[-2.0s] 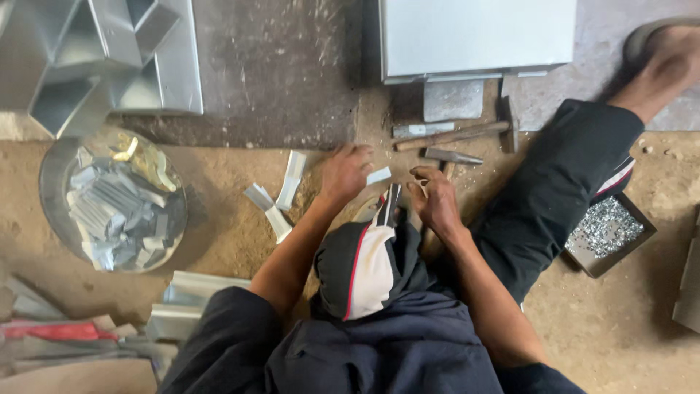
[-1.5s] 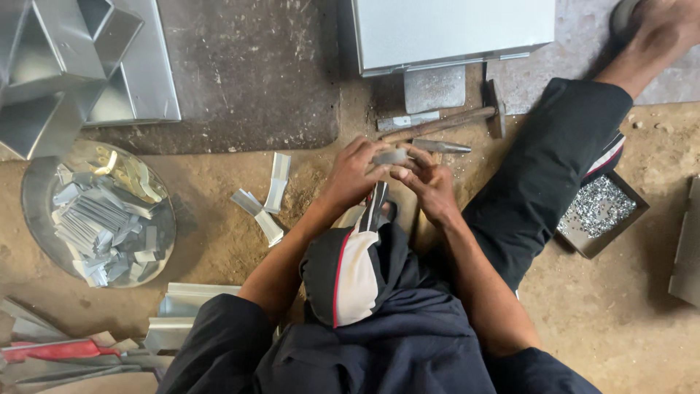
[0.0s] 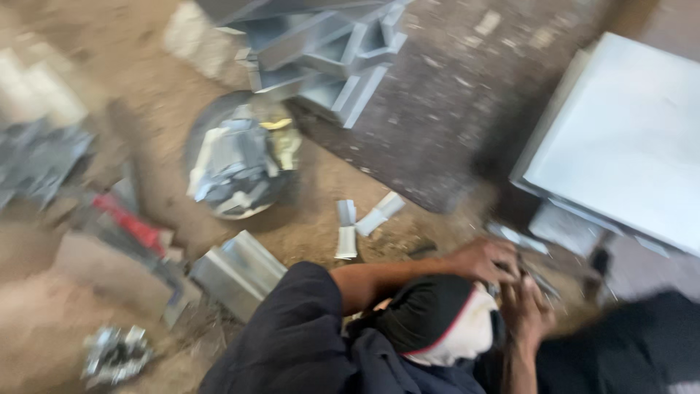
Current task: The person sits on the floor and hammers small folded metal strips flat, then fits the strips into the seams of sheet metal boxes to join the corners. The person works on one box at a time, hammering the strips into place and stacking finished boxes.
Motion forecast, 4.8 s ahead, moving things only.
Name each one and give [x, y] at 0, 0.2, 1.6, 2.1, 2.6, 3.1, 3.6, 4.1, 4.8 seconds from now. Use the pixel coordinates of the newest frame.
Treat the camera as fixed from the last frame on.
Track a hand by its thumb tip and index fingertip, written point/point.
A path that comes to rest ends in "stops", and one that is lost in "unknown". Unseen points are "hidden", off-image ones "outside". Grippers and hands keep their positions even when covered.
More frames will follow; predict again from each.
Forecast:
square sheet metal box: [623, 142] [623, 142] [599, 181] [601, 179] [601, 175] [574, 142] [565, 159] [567, 158] [561, 170]
hammer with dark wooden handle: [607, 262] [607, 262] [607, 262] [607, 262] [607, 262] [607, 262] [607, 262] [634, 315] [613, 289]
small folded metal strip: hidden [533, 274] [620, 266] [613, 268] [606, 269] [586, 260] [566, 250] stops
left hand: [511, 284]/[518, 274] [509, 259]/[512, 249] [540, 185]/[515, 150] [542, 186]/[512, 149] [541, 184]/[510, 147] [519, 165]/[525, 131] [553, 234]/[572, 244] [546, 237]/[563, 245] [553, 244]/[559, 246]
right hand: [525, 280]/[519, 277] [551, 303]/[551, 301] [608, 263]/[631, 270] [625, 258]/[630, 259] [611, 251]/[610, 259] [570, 233]/[568, 240] [569, 269]/[559, 281] [583, 303]/[574, 303] [559, 296]/[535, 310]

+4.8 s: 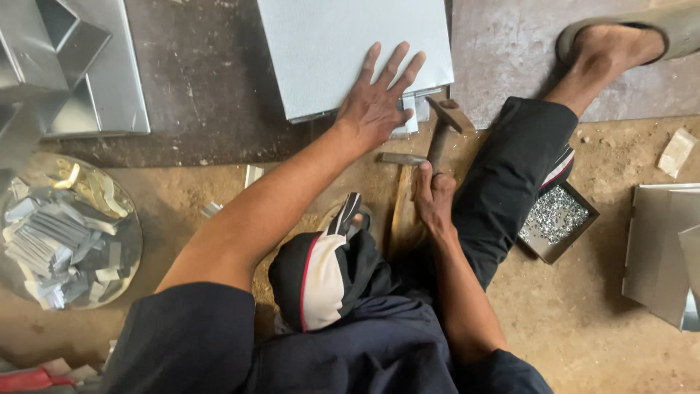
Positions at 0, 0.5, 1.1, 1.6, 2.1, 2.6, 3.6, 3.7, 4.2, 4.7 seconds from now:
square sheet metal box: [355, 46] [356, 45] [354, 34] [350, 48] [348, 54] [353, 40] [346, 31] [347, 31] [341, 17] [346, 11]
hammer with dark wooden handle: [440, 142] [425, 134] [430, 138] [486, 131] stops
hammer with light wooden handle: [401, 192] [401, 192] [401, 192] [401, 192] [401, 192] [401, 192] [401, 192] [401, 192] [403, 182] [448, 150]
small folded metal strip: [410, 116] [410, 117] [411, 113] [411, 114] [409, 114] [412, 110] [415, 104] [415, 103] [414, 104] [417, 97]
left hand: [398, 120]/[406, 117] [393, 122]/[392, 117] [394, 120]/[397, 115] [400, 117]/[404, 117] [400, 116]/[391, 124] [392, 97]/[415, 96] [409, 116]/[399, 107] [409, 117]/[399, 107] [389, 108]/[405, 99] [409, 100]/[408, 97]
right hand: [428, 162]/[420, 185] [424, 159]/[422, 180] [419, 159]/[420, 177] [447, 149]/[463, 150] [541, 204]/[542, 202] [565, 203]/[562, 201] [416, 111]/[418, 104] [416, 110]/[419, 101] [387, 201]/[396, 199] [445, 181]/[435, 201]

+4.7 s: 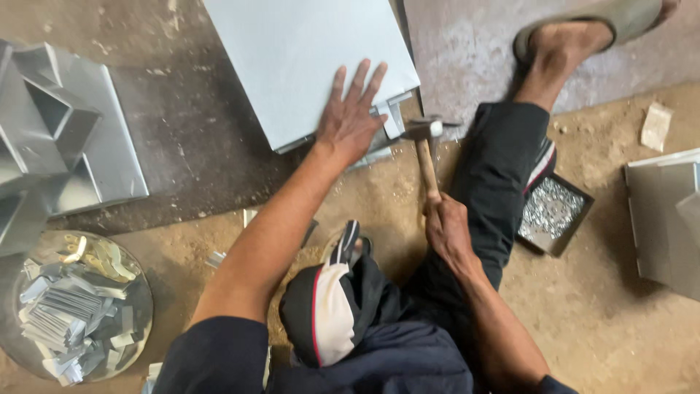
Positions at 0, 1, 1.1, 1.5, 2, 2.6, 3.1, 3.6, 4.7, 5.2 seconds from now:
square sheet metal box: [310, 57] [322, 74] [315, 65] [317, 65] [310, 39] [313, 55] [373, 22] hidden hidden hidden
square sheet metal box: outside outside outside outside outside outside outside outside outside [568, 155]
hammer with light wooden handle: [427, 164] [430, 169] [426, 158] [423, 177] [395, 197] stops
left hand: [383, 124]/[382, 121] [383, 122]/[380, 117] [378, 126]/[379, 122] [381, 127]/[379, 124] [367, 114]/[381, 83] [290, 133]/[276, 107] [315, 141]/[262, 93] unknown
right hand: [431, 194]/[426, 215] [443, 186]/[421, 211] [440, 189]/[422, 210] [425, 198]/[421, 223] [414, 78]/[432, 71] [415, 96]/[409, 90] [423, 172]/[416, 172] [413, 172]/[408, 173] outside unknown

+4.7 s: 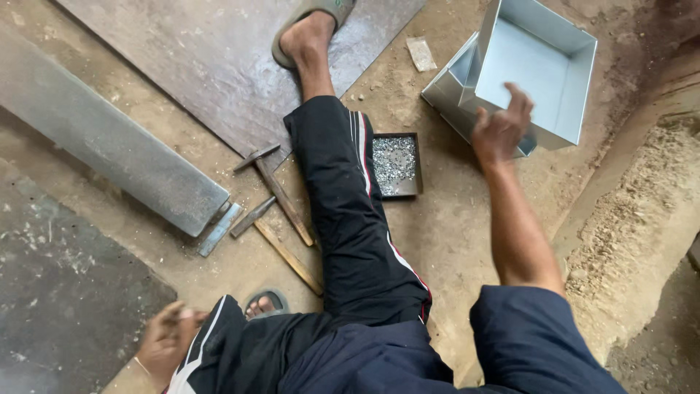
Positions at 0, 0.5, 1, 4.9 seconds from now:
square sheet metal box: [533, 72] [369, 126] [178, 190] [39, 362]
left hand: [194, 316]/[185, 297] [215, 303]/[211, 299] [210, 351]/[200, 347] outside

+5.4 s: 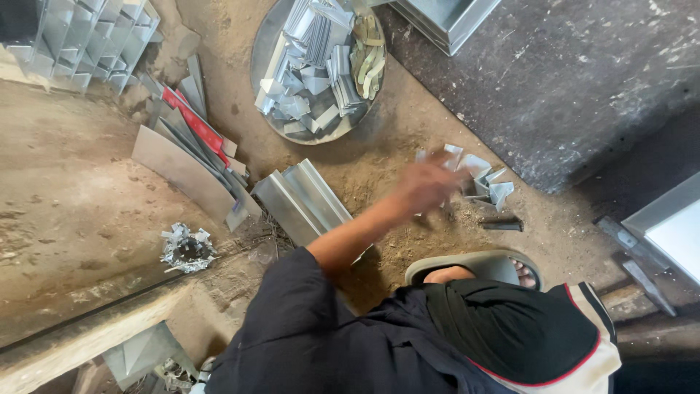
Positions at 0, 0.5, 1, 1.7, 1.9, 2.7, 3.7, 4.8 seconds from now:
square sheet metal box: [673, 230] [673, 230] [673, 230] [673, 230] [673, 230] outside outside outside
flat steel bar: [623, 238] [623, 238] [623, 238] [623, 238] [623, 238] [670, 297] hidden hidden
small folded metal strip: hidden [336, 113] [520, 213] [550, 220] stops
left hand: [447, 172]/[467, 162] [333, 116]/[333, 99] [508, 216]/[512, 210] [458, 148]/[462, 138] [443, 165]/[443, 158] outside [652, 203]/[685, 184] [669, 207]/[683, 192]

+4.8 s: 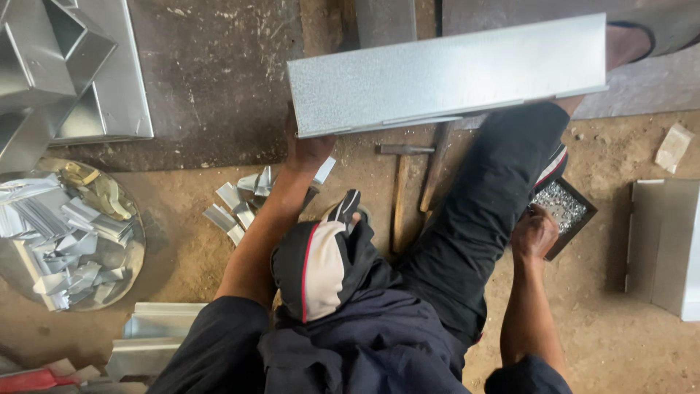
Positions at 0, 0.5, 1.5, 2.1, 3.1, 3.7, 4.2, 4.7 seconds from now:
square sheet metal box: [446, 77] [450, 74] [399, 65] [392, 68] [462, 67] [463, 78] [461, 69] [474, 63]
hammer with light wooden handle: [400, 183] [400, 183] [400, 183] [408, 182] [418, 146] [424, 164] [414, 175] [399, 188]
flat steel bar: hidden hidden [434, 98] [434, 98] hidden hidden hidden [431, 115]
left hand: [333, 110]/[326, 97] [327, 104]/[322, 90] [310, 55]/[309, 45] [309, 53]/[300, 33] [328, 101]/[318, 79] [345, 108]/[334, 87] [338, 114]/[328, 88] [342, 113]/[333, 88]
right hand: [526, 205]/[533, 201] [557, 207]/[560, 204] [398, 114]/[397, 110] [392, 165]/[403, 165] [421, 171]/[426, 198] [426, 178]/[413, 208] [416, 188]/[411, 217] [426, 122]/[420, 103]

